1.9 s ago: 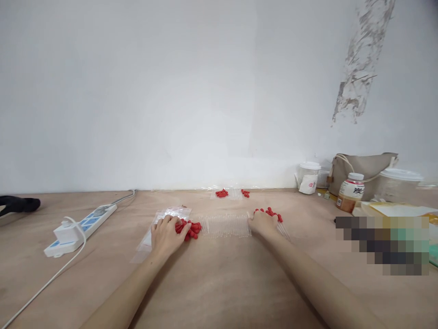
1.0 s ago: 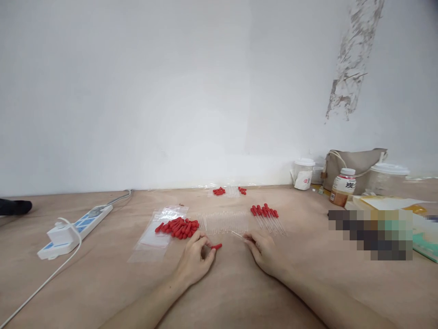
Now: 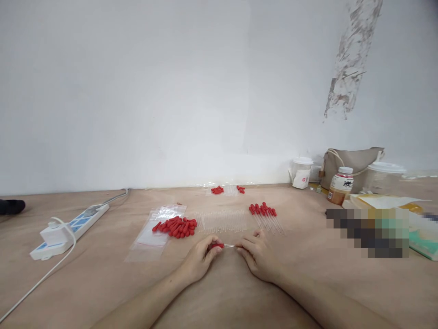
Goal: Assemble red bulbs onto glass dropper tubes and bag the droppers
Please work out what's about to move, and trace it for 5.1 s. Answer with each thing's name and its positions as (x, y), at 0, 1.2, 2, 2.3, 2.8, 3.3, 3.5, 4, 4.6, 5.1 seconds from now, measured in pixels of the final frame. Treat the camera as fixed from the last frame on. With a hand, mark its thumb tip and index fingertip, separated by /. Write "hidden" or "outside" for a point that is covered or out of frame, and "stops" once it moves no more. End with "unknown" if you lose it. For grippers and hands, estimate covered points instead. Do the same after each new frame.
red rubber bulb: (217, 245) (216, 252) (215, 256) (216, 256) (239, 213) (253, 208) (253, 209) hidden hidden hidden
clear glass dropper tube: (232, 246) (230, 252) (230, 255) (230, 256) (246, 228) (258, 216) (258, 217) hidden hidden hidden
left hand: (220, 247)/(222, 249) (223, 255)/(225, 255) (222, 259)/(223, 261) (223, 259)/(223, 262) (210, 249)/(211, 242) (210, 248)/(212, 243) (211, 248)/(212, 243) (211, 249)/(212, 244) (189, 227)/(182, 228) (185, 223)/(182, 228)
right hand: (241, 247)/(235, 250) (236, 250)/(237, 263) (237, 253)/(241, 265) (236, 254)/(240, 265) (253, 232)/(253, 239) (258, 213)/(262, 221) (260, 215)/(264, 224) (257, 216)/(260, 224) (247, 217)/(248, 219) (248, 210)/(249, 216)

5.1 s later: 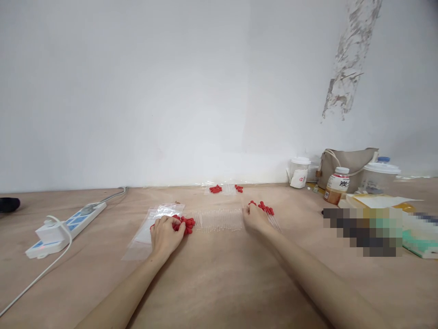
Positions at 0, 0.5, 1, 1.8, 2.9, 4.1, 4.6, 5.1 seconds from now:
red rubber bulb: (176, 226) (217, 243) (217, 243) (216, 253) (222, 234) (249, 207) hidden hidden
clear glass dropper tube: (244, 209) (239, 234) (231, 243) (230, 253) (238, 238) hidden hidden hidden
left hand: (182, 222)/(179, 226) (216, 246)/(221, 236) (219, 245)/(223, 249) (222, 255)/(223, 260) (212, 248)/(212, 243) (201, 236)/(199, 241) (187, 223)/(192, 221) (202, 231)/(205, 229)
right hand: (246, 209)/(247, 215) (247, 239)/(238, 237) (241, 244)/(234, 246) (238, 250)/(235, 257) (246, 238)/(245, 243) (249, 215)/(249, 221) (242, 217)/(243, 214) (240, 215)/(243, 219)

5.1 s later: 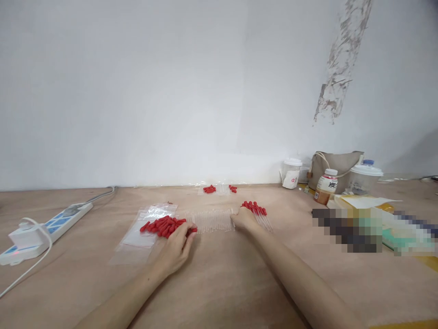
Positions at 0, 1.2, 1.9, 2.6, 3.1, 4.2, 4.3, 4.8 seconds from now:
red rubber bulb: (192, 229) (209, 245) (210, 256) (211, 257) (232, 215) (238, 209) stops
clear glass dropper tube: (233, 217) (221, 245) (223, 254) (221, 257) (240, 226) (242, 218) stops
left hand: (194, 233)/(198, 230) (211, 246)/(213, 250) (216, 256)/(216, 264) (217, 259)/(216, 265) (207, 250)/(208, 240) (206, 252)/(208, 248) stops
right hand: (234, 216)/(236, 219) (231, 248)/(226, 250) (232, 251)/(229, 256) (226, 254)/(230, 265) (244, 228)/(244, 235) (241, 217)/(244, 222) stops

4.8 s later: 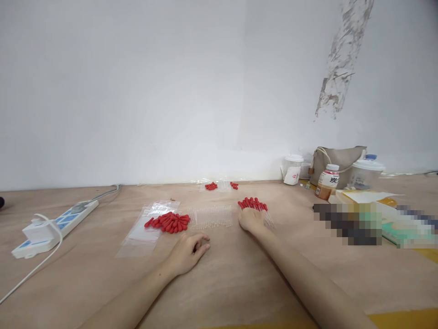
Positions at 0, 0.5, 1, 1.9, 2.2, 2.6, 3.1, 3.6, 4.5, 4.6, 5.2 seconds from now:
red rubber bulb: hidden hidden hidden (202, 227) (209, 243) (212, 239) (216, 247) (214, 249) (215, 238) (225, 215) (237, 206)
clear glass dropper tube: hidden hidden (227, 247) (229, 241) (229, 237) (225, 239) (225, 246) (226, 248) (229, 242) (235, 225) (242, 215)
left hand: (208, 245)/(210, 242) (194, 230)/(193, 232) (187, 220)/(191, 216) (195, 226)/(198, 219) (212, 244)/(214, 245) (214, 241)/(213, 243) (218, 248)/(221, 254) (219, 250)/(218, 255) (212, 243)/(216, 231) (207, 242)/(210, 226) (207, 243)/(210, 239)
right hand: (243, 212)/(244, 218) (245, 205)/(247, 216) (238, 245)/(240, 247) (234, 241)/(236, 244) (237, 238)/(234, 242) (234, 240)/(228, 243) (232, 243)/(227, 248) (232, 246)/(230, 253) (238, 241)/(238, 245) (243, 229)/(243, 234) (244, 211)/(248, 218)

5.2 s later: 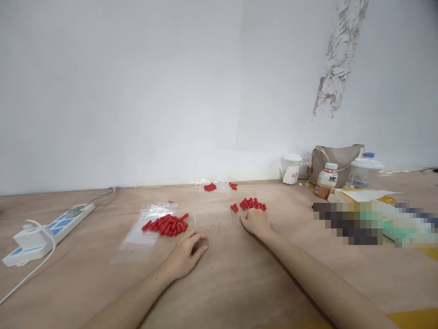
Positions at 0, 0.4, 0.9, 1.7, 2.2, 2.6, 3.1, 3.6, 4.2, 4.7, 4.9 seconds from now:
red rubber bulb: hidden hidden (184, 217) (185, 210) (203, 237) (205, 242) (205, 250) (206, 255) (209, 256) (233, 212) (242, 206)
clear glass dropper tube: hidden hidden hidden (234, 208) (226, 233) (220, 241) (219, 249) (221, 253) (221, 254) (241, 223) (246, 214)
left hand: (205, 246)/(209, 242) (206, 246)/(209, 244) (200, 238)/(201, 238) (190, 210)/(191, 210) (203, 240)/(205, 238) (206, 243)/(211, 241) (210, 250)/(212, 254) (213, 256)/(214, 260) (217, 258)/(216, 260) (207, 252)/(208, 242) (208, 251)/(209, 249)
right hand: (243, 212)/(248, 219) (239, 208)/(245, 218) (237, 213)/(241, 218) (240, 212)/(240, 216) (237, 236)/(232, 239) (230, 244)/(227, 248) (228, 248)/(225, 255) (228, 250)/(227, 257) (227, 251)/(231, 263) (243, 224)/(244, 232) (246, 211)/(248, 219)

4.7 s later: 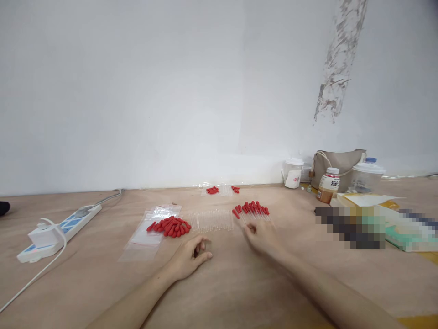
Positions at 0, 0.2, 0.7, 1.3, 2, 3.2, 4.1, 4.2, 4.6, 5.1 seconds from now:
red rubber bulb: (236, 214) (244, 209) (241, 209) hidden hidden hidden hidden hidden hidden hidden
clear glass dropper tube: (244, 225) (249, 217) hidden hidden hidden hidden hidden hidden hidden hidden
red rubber bulb: hidden hidden hidden hidden (189, 228) (214, 242) (212, 259) (212, 258) (212, 250) (242, 209)
clear glass dropper tube: hidden hidden hidden hidden (251, 227) (226, 244) (226, 257) (225, 257) (223, 251) (249, 219)
left hand: (211, 253)/(212, 243) (211, 252)/(212, 250) (211, 253)/(213, 250) (190, 231)/(188, 230) (193, 230)/(195, 230) (215, 244)/(218, 246) (220, 260)/(220, 262) (220, 259)/(221, 261) (217, 253)/(218, 253) (207, 248)/(208, 248)
right hand: (245, 227)/(246, 235) (249, 214)/(251, 222) (243, 212)/(248, 220) (235, 217)/(235, 220) (253, 228)/(254, 233) (235, 245)/(233, 252) (232, 255)/(234, 265) (231, 255)/(234, 266) (231, 253)/(229, 258) (252, 214)/(254, 224)

